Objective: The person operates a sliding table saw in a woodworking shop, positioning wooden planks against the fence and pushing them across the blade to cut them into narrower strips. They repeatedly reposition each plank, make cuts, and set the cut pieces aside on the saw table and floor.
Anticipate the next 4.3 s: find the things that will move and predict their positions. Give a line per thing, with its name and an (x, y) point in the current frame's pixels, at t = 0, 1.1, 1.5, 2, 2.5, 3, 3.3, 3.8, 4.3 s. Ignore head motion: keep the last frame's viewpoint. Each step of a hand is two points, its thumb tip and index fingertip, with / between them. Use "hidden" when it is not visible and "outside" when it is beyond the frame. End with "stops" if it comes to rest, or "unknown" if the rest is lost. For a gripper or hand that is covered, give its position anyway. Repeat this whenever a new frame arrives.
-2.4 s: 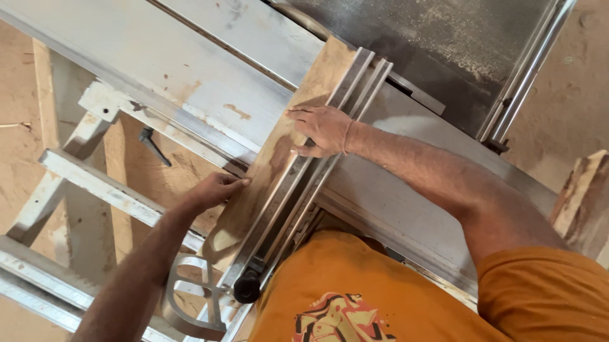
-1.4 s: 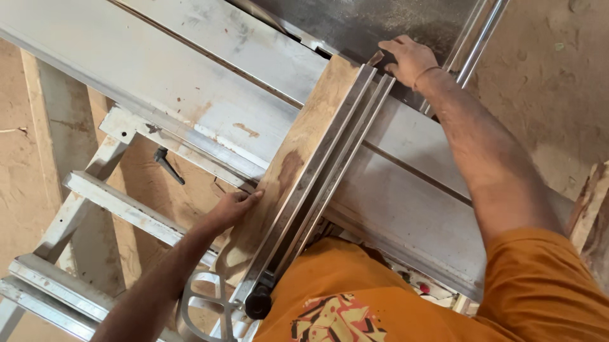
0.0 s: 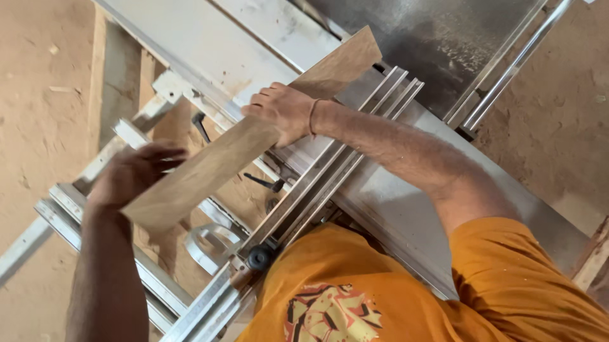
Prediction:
light brown wooden plank: (255, 133) (317, 148) (312, 155) (309, 161) (305, 161) (306, 155) stops
sliding saw table with aluminium crosscut fence: (343, 161) (343, 161) (343, 161) (345, 166) (340, 167) (336, 169) stops
left hand: (124, 148)/(176, 149) (265, 197)/(256, 194) (269, 193)/(259, 192) (269, 199)/(266, 200) (261, 204)/(260, 203) (258, 206)/(257, 205) (257, 206)/(258, 205) (257, 200)/(254, 202) (256, 199)/(255, 199)
right hand: (274, 147)/(241, 109) (326, 144)/(327, 117) (332, 143)/(331, 119) (328, 153)/(329, 121) (322, 156)/(337, 136) (322, 156)/(339, 138) (322, 153)/(337, 134) (322, 150)/(337, 133) (323, 150)/(332, 125)

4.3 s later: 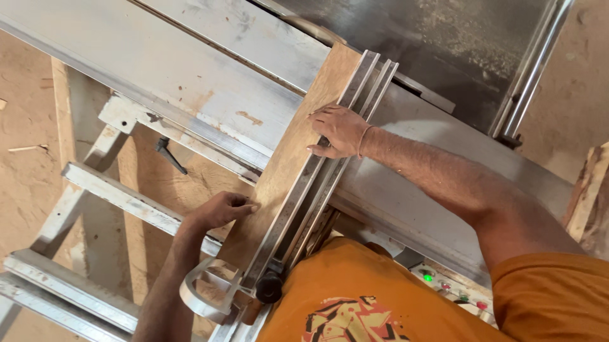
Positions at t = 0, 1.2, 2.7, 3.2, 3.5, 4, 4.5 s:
light brown wooden plank: (290, 157) (380, 191) hidden hidden hidden hidden hidden
dark plank with pale yellow edge patches: hidden hidden (532, 292) (543, 283) (527, 275) (482, 275) (286, 118)
sliding saw table with aluminium crosscut fence: (324, 166) (339, 155) stops
left hand: (255, 209)/(252, 208) (389, 175)/(386, 167) (457, 329)/(451, 315) (530, 313)/(507, 305) (503, 291)/(486, 288) outside/(339, 341) (203, 216)/(196, 200)
right hand: (311, 150)/(314, 124) (429, 327)/(455, 302) outside (513, 340)/outside outside (479, 274)/(459, 256) (304, 114)/(298, 119)

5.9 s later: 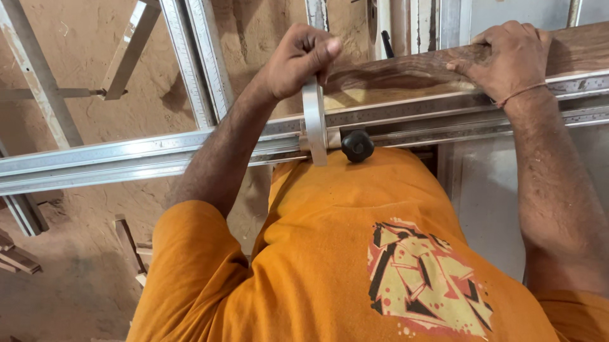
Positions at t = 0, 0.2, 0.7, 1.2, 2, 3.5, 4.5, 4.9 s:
dark plank with pale yellow edge patches: (471, 71) (474, 71) (463, 73) (458, 84) (459, 83) (461, 76) (457, 75) (457, 87)
sliding saw table with aluminium crosscut fence: (495, 112) (495, 112) (505, 114) (504, 122) (493, 120) (482, 119) (478, 121) (502, 127)
curved metal flip stop with black knob: (315, 119) (315, 116) (312, 102) stops
left hand: (335, 48)/(321, 78) (334, 37)/(323, 69) (370, 37)/(366, 38) (406, 72)/(390, 73) (427, 66)/(399, 61) (388, 71)/(364, 79) (390, 67)/(366, 76) (414, 70)/(406, 63)
right hand: (452, 71)/(479, 55) (453, 71)/(481, 54) (453, 81)/(485, 47) (501, 95)/(543, 60) (511, 97)/(538, 74) (495, 92)/(526, 87) (498, 88)/(529, 91) (509, 97)/(531, 92)

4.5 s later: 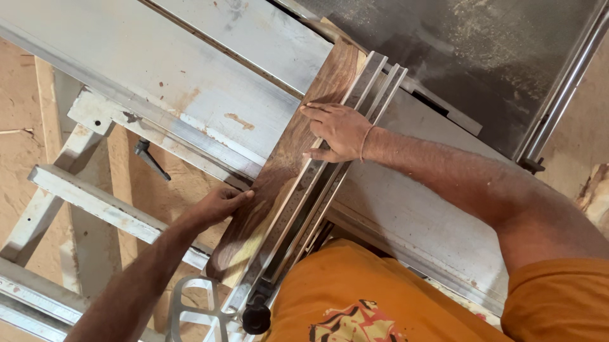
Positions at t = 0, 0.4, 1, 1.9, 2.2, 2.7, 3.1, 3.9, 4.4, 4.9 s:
dark plank with pale yellow edge patches: (288, 160) (294, 165) (297, 156) (289, 166) (288, 167) (286, 166) (284, 161) (281, 156) (319, 66) (50, 161)
sliding saw table with aluminium crosscut fence: (324, 176) (340, 165) (344, 159) (326, 175) (325, 178) (321, 176) (318, 174) (318, 166) (325, 172) (325, 172)
left hand: (250, 195)/(248, 208) (260, 188)/(257, 181) (261, 186)/(253, 184) (252, 199)/(252, 212) (251, 203)/(247, 215) (247, 201)/(244, 214) (244, 193)/(240, 205) (249, 188)/(245, 198) (244, 163)/(234, 162) (37, 196)/(52, 155)
right hand: (308, 155)/(326, 134) (322, 146)/(329, 132) (336, 127)/(343, 114) (307, 157)/(327, 139) (306, 159)/(323, 138) (306, 156)/(322, 137) (303, 150)/(321, 135) (302, 146)/(322, 132) (326, 139)/(319, 96) (155, 185)/(80, 98)

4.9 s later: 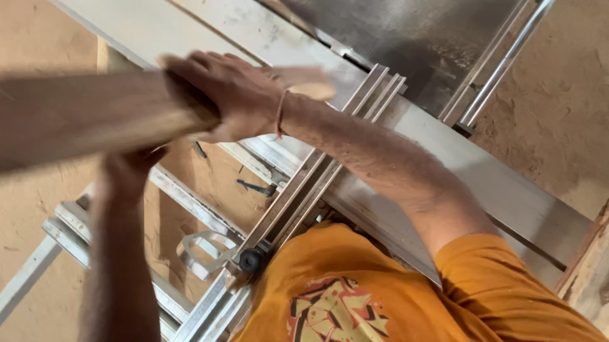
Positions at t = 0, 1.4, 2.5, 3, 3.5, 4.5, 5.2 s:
dark plank with pale yellow edge patches: (143, 109) (312, 148) (302, 159) (305, 158) (303, 156) (293, 146) (379, 163)
sliding saw table with aluminium crosscut fence: (328, 157) (328, 157) (334, 165) (332, 167) (334, 165) (333, 146) (342, 138)
left hand: (129, 134)/(142, 115) (265, 196)/(260, 195) (265, 198)/(269, 197) (263, 203)/(264, 204) (261, 198)/(258, 205) (248, 185)/(253, 184) (363, 175)/(368, 163)
right hand: (201, 136)/(170, 63) (316, 148)/(315, 125) (324, 151)/(326, 122) (324, 151)/(327, 124) (325, 147)/(326, 119) (318, 189)/(328, 168) outside/(438, 324)

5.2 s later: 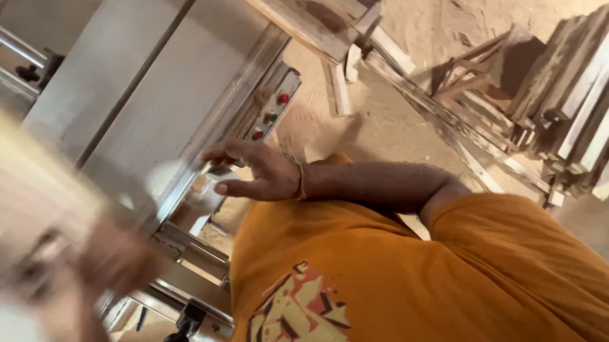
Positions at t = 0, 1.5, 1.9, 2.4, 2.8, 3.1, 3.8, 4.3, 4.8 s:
reddish-brown straight-grained plank: hidden outside outside (238, 30) (130, 157) outside (54, 281) (53, 305) (91, 263)
left hand: (66, 232)/(59, 222) (290, 90)/(288, 87) (290, 73)/(288, 73) (251, 143)/(253, 148) (148, 315)/(143, 291) outside outside outside outside
right hand: (230, 184)/(215, 157) (346, 22)/outside (329, 33)/(317, 24) (262, 61)/(262, 79) (151, 128)/(150, 135) (22, 269)/(33, 258) (105, 299)/(102, 294) (87, 270)/(62, 276) (110, 270)/(85, 272)

